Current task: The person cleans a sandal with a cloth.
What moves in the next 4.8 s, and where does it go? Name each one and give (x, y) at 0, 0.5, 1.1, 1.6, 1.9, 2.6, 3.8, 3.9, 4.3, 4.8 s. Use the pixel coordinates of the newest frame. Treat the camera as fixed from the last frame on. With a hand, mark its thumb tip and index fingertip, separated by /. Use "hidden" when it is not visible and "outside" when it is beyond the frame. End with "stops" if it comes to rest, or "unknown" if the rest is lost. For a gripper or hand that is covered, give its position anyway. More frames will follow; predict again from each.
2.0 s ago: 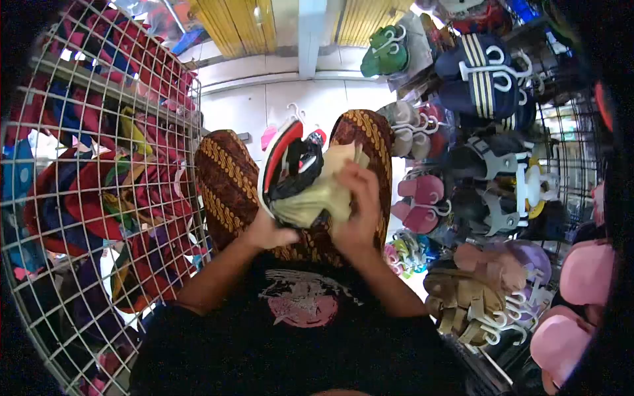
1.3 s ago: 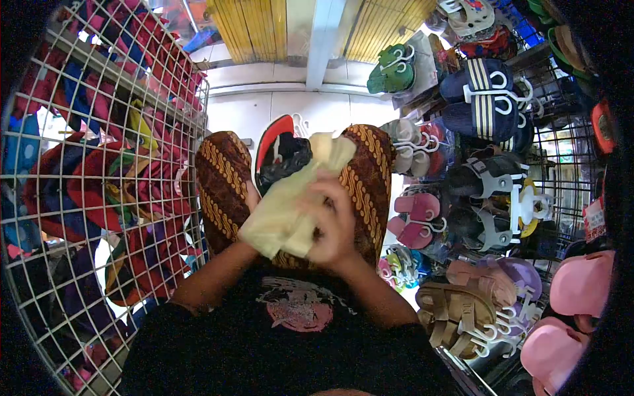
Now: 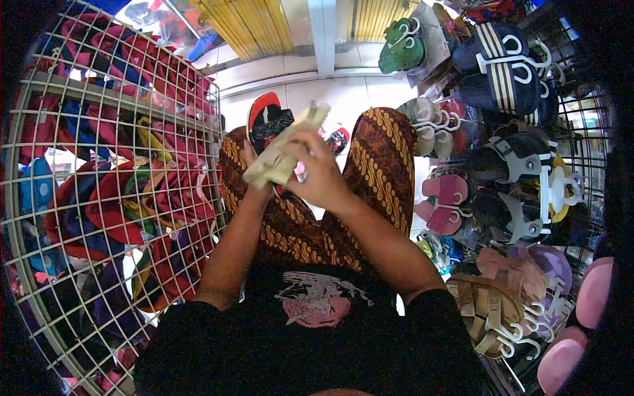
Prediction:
black and red sandal: (267, 134) (271, 144) (282, 150) (274, 131) (279, 134) (281, 150) (285, 148) (281, 151) (287, 172) (348, 228)
beige cloth: (282, 151) (285, 141) (290, 135) (278, 150) (282, 150) (293, 141) (297, 133) (327, 125) (355, 153) (392, 206)
left hand: (244, 141)/(284, 133) (241, 141)/(281, 129) (256, 141)/(279, 133) (249, 143)/(280, 136) (254, 139)/(285, 135) (248, 138)/(289, 132) (253, 133)/(286, 129) (245, 139)/(282, 131) (272, 143)/(297, 156) (368, 211)/(358, 219)
right hand: (288, 175)/(285, 149) (293, 152)/(308, 125) (293, 144)/(307, 125) (284, 162)/(290, 138) (288, 160)/(290, 138) (306, 152)/(316, 132) (320, 136)/(317, 124) (343, 125)/(338, 116) (384, 124)/(363, 120) (393, 215)/(411, 180)

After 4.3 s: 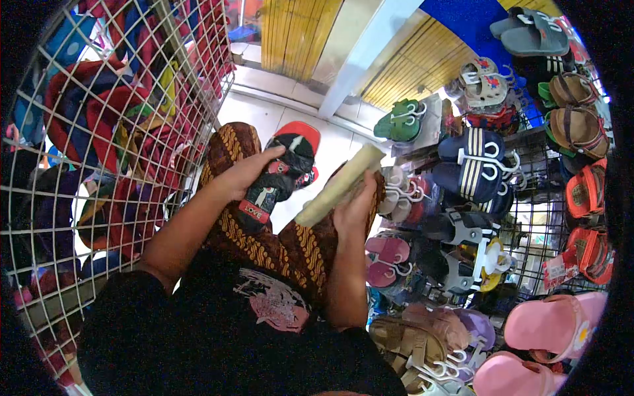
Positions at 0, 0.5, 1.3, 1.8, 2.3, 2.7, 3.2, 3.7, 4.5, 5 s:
black and red sandal: (280, 175) (306, 245) (307, 244) (305, 241) (304, 242) (306, 243) (303, 238) stops
beige cloth: (340, 185) (354, 237) (357, 244) (355, 240) (352, 232) (354, 242) (353, 243) (352, 243) (343, 208) (344, 211)
left hand: (282, 146)/(294, 167) (331, 235)/(316, 242) (319, 243)/(319, 242) (319, 242)/(319, 242) (319, 242)/(317, 239) (319, 244)/(317, 241) (316, 240)/(314, 239) stops
right hand: (372, 172)/(356, 163) (352, 244)/(376, 221) (353, 247)/(359, 233) (351, 250)/(359, 235) (349, 243)/(359, 229) (349, 249)/(359, 237) (347, 252)/(358, 239) (345, 251)/(359, 239) (341, 217)/(351, 208) (342, 219)/(352, 208)

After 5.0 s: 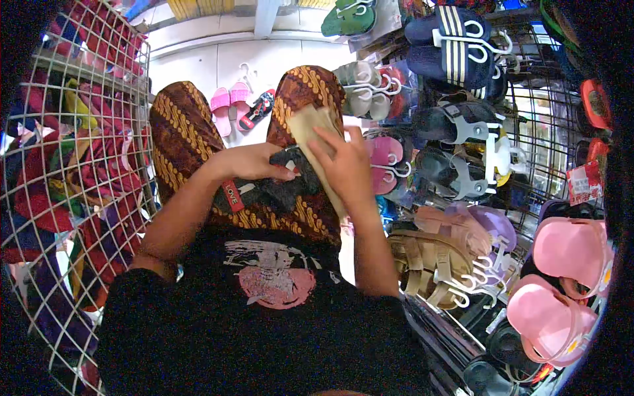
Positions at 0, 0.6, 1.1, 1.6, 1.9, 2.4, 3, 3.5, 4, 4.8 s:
black and red sandal: (275, 181) (264, 167) (266, 121) (247, 106) (242, 100) (248, 109) (267, 104) (272, 109) (270, 114) (274, 114)
beige cloth: (313, 134) (326, 161) (334, 159) (272, 169) (276, 153) (326, 114) (283, 129) (291, 134) stops
left hand: (294, 176)/(293, 172) (282, 162)/(282, 158) (244, 92)/(281, 95) (217, 88)/(262, 81) (209, 85)/(254, 77) (220, 94)/(261, 87) (230, 100)/(273, 104) (236, 108)/(278, 114) (246, 103)/(284, 109) (250, 105)/(280, 106)
right hand: (314, 144)/(321, 126) (328, 170)/(336, 156) (316, 179)/(343, 154) (275, 191)/(274, 161) (275, 181)/(281, 146) (335, 137)/(348, 111) (288, 169)/(263, 143) (296, 169)/(274, 145) (292, 168)/(283, 146) (286, 162)/(288, 135)

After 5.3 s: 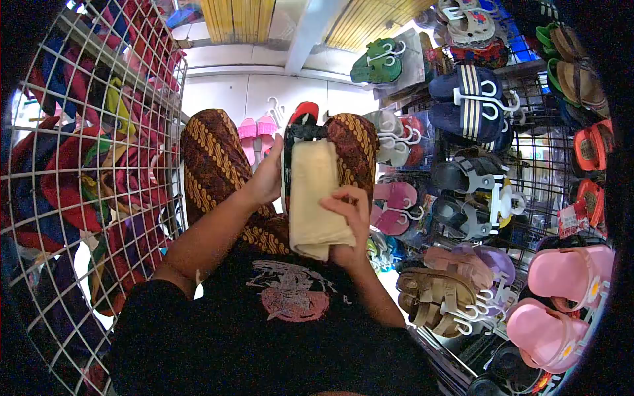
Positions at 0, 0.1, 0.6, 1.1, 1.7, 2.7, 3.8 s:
black and red sandal: (302, 139) (297, 132) (290, 130) (266, 121) (291, 134) (294, 136) (314, 192)
beige cloth: (316, 196) (309, 192) (305, 192) (294, 170) (299, 172) (299, 167) (359, 164)
left hand: (279, 135)/(313, 143) (275, 131)/(313, 138) (261, 133)/(302, 136) (279, 138)/(294, 135) (254, 132)/(299, 135) (258, 136)/(305, 138) (315, 158)/(328, 169)
right hand: (316, 227)/(323, 201) (312, 223)/(315, 200) (317, 213)/(314, 204) (337, 199)/(340, 168) (302, 211)/(320, 164) (291, 197)/(321, 155) (375, 185)/(385, 164)

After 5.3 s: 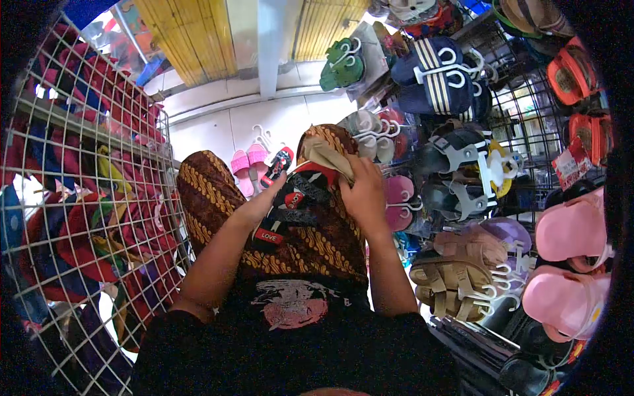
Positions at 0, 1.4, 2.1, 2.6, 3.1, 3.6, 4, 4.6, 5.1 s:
black and red sandal: (294, 202) (262, 167) (258, 167) (251, 166) (248, 169) (241, 176) (236, 178) (235, 180) (251, 198)
beige cloth: (327, 156) (281, 209) (279, 210) (283, 213) (301, 200) (321, 160) (309, 168) (298, 175) (284, 191)
left hand: (283, 173)/(307, 184) (244, 155)/(271, 151) (244, 161)/(270, 151) (233, 157)/(260, 148) (228, 157)/(265, 158) (229, 165)/(254, 152) (243, 164)/(254, 161) (241, 170)/(248, 173) (269, 180)/(284, 178)
right hand: (342, 175)/(351, 158) (305, 226)/(280, 198) (303, 226)/(280, 198) (310, 235)/(284, 204) (320, 224)/(305, 185) (322, 190)/(329, 155) (313, 193)/(318, 156) (307, 198)/(309, 162) (308, 213)/(297, 177)

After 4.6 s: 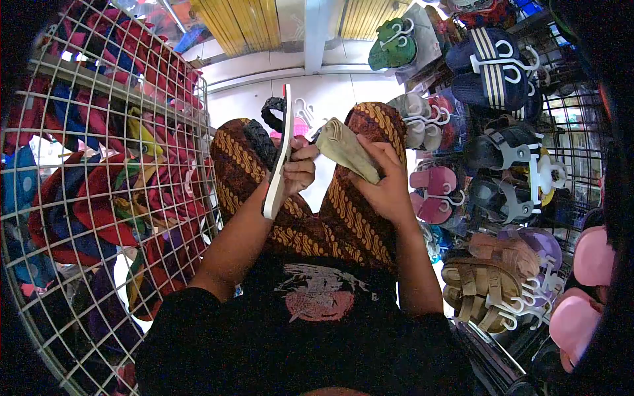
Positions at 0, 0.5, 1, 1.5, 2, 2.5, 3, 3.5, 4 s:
black and red sandal: (276, 148) (290, 171) (314, 163) (341, 173) (342, 179) (341, 179) (342, 178) (342, 179) (338, 174)
beige cloth: (346, 150) (330, 165) (377, 162) (368, 182) (365, 195) (355, 193) (364, 184) (349, 181) (389, 183)
left hand: (284, 139)/(291, 142) (312, 153)/(327, 153) (309, 147)/(331, 145) (347, 182)/(353, 155) (333, 211)/(350, 178) (339, 205)/(350, 179) (341, 204)/(353, 168) (342, 204)/(353, 170) (320, 155)/(343, 152)
right hand: (352, 176)/(358, 138) (353, 192)/(347, 151) (373, 194)/(382, 153) (394, 205)/(387, 163) (399, 201)/(382, 182) (392, 207)/(368, 179) (397, 199)/(374, 170) (384, 198)/(358, 169) (405, 203)/(401, 176)

